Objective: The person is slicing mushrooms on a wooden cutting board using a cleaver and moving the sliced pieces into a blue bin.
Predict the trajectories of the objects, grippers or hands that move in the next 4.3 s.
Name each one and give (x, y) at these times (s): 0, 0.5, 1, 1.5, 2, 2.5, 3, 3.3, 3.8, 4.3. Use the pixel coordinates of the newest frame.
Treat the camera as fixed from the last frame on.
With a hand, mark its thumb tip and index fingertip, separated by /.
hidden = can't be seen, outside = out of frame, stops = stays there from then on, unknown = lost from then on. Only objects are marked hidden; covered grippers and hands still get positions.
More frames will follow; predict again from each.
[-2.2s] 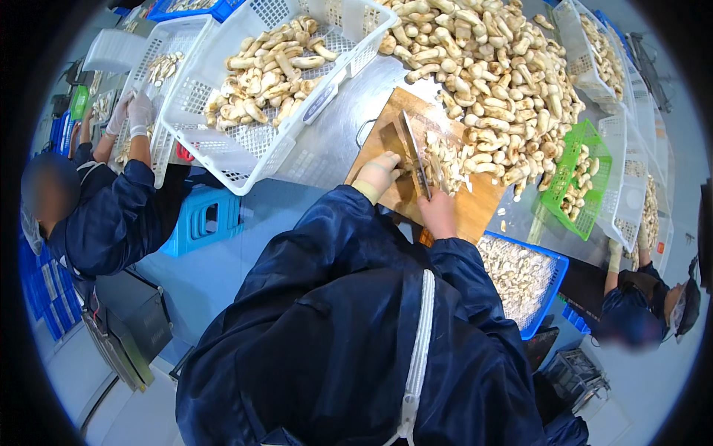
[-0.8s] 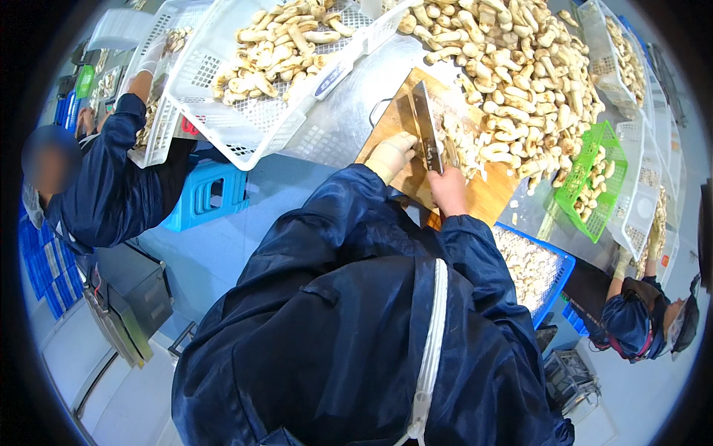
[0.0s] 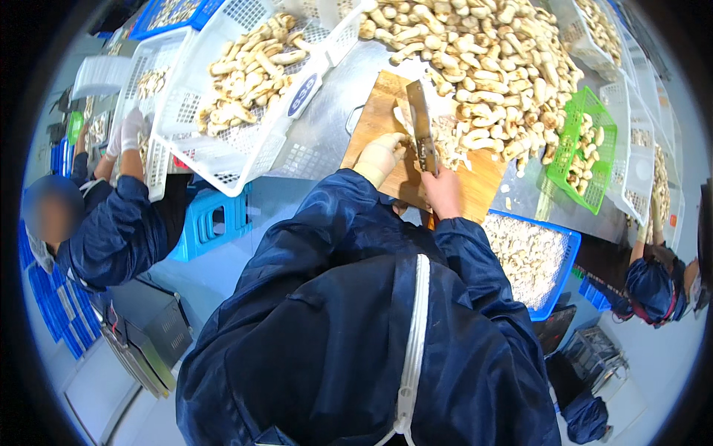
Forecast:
steel cleaver: (421, 125) (512, 175) (419, 163) (417, 160) (408, 141) (411, 153) (401, 172) (396, 149) (468, 157) (487, 186)
pale mushroom: hidden hidden (384, 122) (387, 150) (387, 151) (395, 152) (374, 154) (383, 152) (386, 131) hidden
left hand: (403, 150)/(404, 143) (474, 141)/(466, 139) (388, 131)/(387, 128) (384, 153)/(379, 149) (385, 156)/(378, 148) (392, 155)/(387, 151) (382, 158)/(377, 154) (392, 151)/(390, 150) (400, 137)/(391, 131) (477, 126)/(472, 110)
right hand: (426, 173)/(427, 173) (486, 215)/(481, 222) (426, 211)/(424, 219) (430, 207)/(430, 215) (415, 188)/(413, 192) (420, 195)/(419, 197) (414, 223)/(421, 221) (410, 193)/(412, 195) (451, 202)/(447, 203) (462, 220)/(457, 223)

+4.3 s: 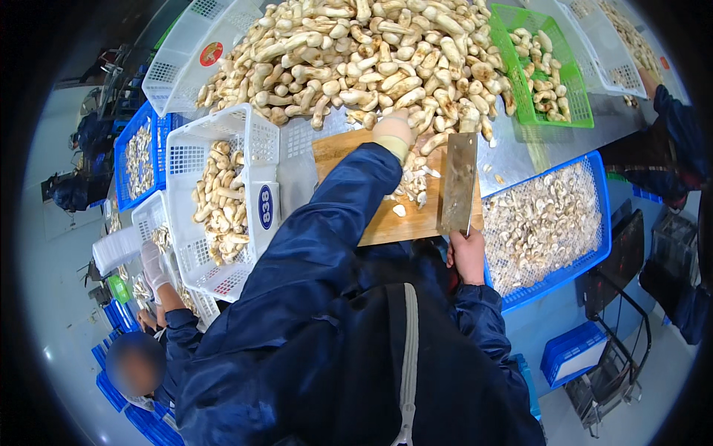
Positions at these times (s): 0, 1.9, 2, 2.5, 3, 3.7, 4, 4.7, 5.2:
steel cleaver: (458, 183) (361, 187) (385, 175) (387, 182) (380, 185) (371, 167) (394, 156) (411, 177) (442, 205)
pale mushroom: hidden (364, 200) (368, 199) (328, 210) hidden hidden hidden hidden hidden
handful of mushrooms: hidden hidden hidden hidden hidden hidden hidden (222, 211) (198, 203)
left hand: (421, 128)/(407, 116) (365, 197)/(362, 208) (371, 199)/(365, 210) (327, 205)/(329, 202) (201, 209)/(182, 206) (314, 175)/(323, 162) (316, 151)/(357, 126) (236, 204)/(227, 206) (186, 192)/(195, 172)
right hand: (451, 231)/(449, 236) (395, 220)/(398, 220) (412, 217)/(414, 220) (412, 216)/(415, 213) (411, 216)/(413, 210) (404, 214)/(413, 228) (425, 197)/(418, 209) (427, 218)/(433, 233) (438, 250)/(440, 266)

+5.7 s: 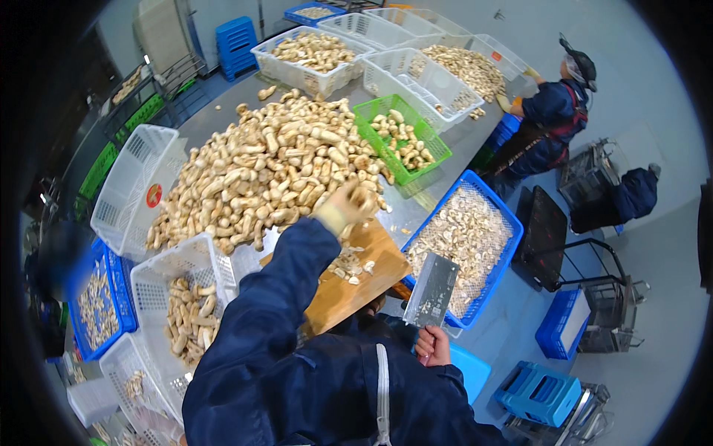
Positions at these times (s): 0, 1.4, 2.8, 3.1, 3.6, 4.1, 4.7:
steel cleaver: (431, 290) (344, 267) (478, 281) (485, 267) (501, 276) (467, 267) (412, 250)
heap of mushroom slices: (350, 264) (344, 260) (454, 251) hidden hidden hidden hidden
left hand: (376, 197)/(371, 182) (340, 254)/(335, 241) (443, 245)/(436, 230) (490, 312)/(502, 291) (400, 200)/(401, 184) (334, 177)/(329, 164) (295, 234)/(299, 223)
right hand: (429, 325)/(433, 337) (343, 299)/(347, 307) (471, 303)/(472, 308) (486, 305)/(486, 310) (503, 302)/(505, 309) (474, 298)/(478, 305) (416, 284)/(418, 291)

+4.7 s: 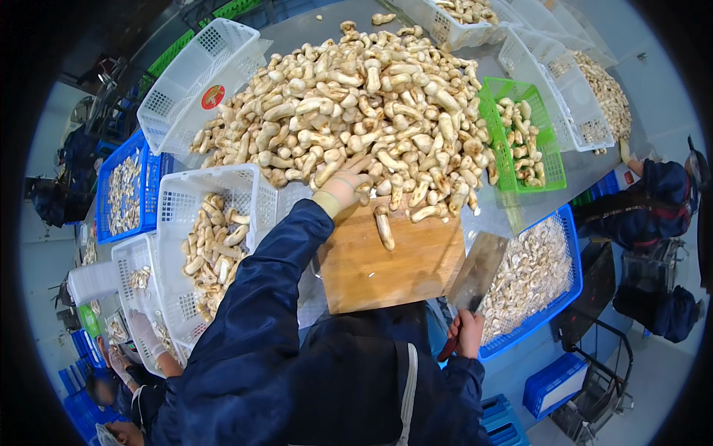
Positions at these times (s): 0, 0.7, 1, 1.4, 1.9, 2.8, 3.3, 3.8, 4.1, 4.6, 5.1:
steel cleaver: (477, 271) (460, 259) (457, 259) (455, 259) (459, 257) (459, 258) (460, 259) (457, 258) (455, 260) stops
handful of small mushrooms: hidden hidden hidden hidden (319, 179) (339, 167) (337, 153) (343, 173) (380, 173) (511, 118) (511, 118)
left hand: (359, 193)/(369, 183) (365, 181)/(373, 164) (338, 207)/(355, 197) (331, 166)/(332, 147) (329, 189)/(340, 174) (348, 174)/(346, 162) (360, 153)/(357, 153) (356, 151)/(359, 149) (376, 156)/(391, 151) (528, 128)/(522, 126) (401, 213)/(413, 201)
right hand: (462, 308)/(460, 317) (450, 296)/(448, 296) (450, 296)/(448, 294) (449, 296)/(447, 296) (452, 295)/(450, 293) (451, 294)/(450, 293) (451, 295)/(451, 294) (450, 295)/(451, 292) stops

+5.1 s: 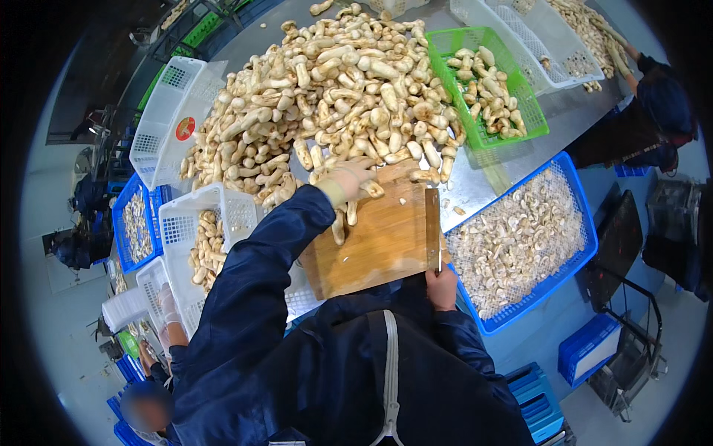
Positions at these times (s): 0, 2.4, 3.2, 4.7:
steel cleaver: (432, 230) (434, 214) (433, 221) (373, 240)
long pale mushroom: (339, 225) (339, 225) (339, 225) (304, 258)
left hand: (367, 193)/(377, 179) (302, 161)/(301, 143) (356, 148)/(348, 137) (335, 261)/(329, 248)
right hand: (431, 266)/(433, 262) (431, 264)/(433, 261) (428, 262)/(428, 261) (394, 282)/(397, 274)

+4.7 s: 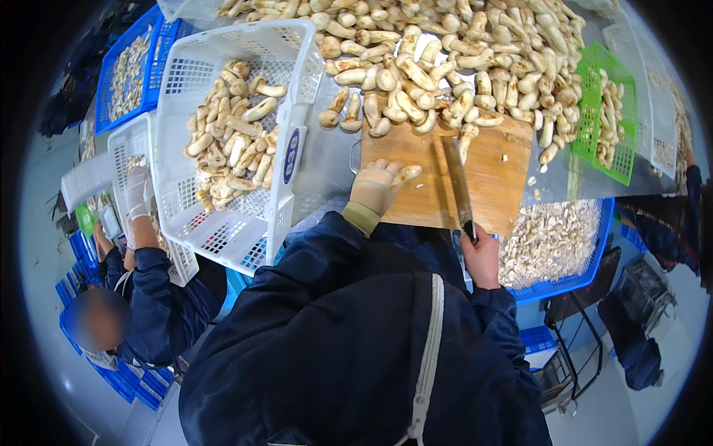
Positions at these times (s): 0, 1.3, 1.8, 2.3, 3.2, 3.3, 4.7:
steel cleaver: (457, 181) (423, 178) (404, 186) (387, 203) (393, 199) (393, 199) (389, 181)
long pale mushroom: (403, 175) (403, 174) (393, 172) (391, 179) (390, 176) (390, 176) (380, 180)
left hand: (398, 181)/(397, 164) (396, 179)/(386, 176) (391, 178)/(383, 178) (391, 181)/(387, 179) (392, 178)/(389, 178) (392, 179)/(389, 179) (385, 181)/(384, 175)
right hand: (463, 235)/(466, 228) (429, 232)/(431, 220) (417, 239)/(420, 235) (402, 258)/(415, 239) (416, 257)/(422, 240) (416, 256)/(422, 240) (413, 231)/(415, 225)

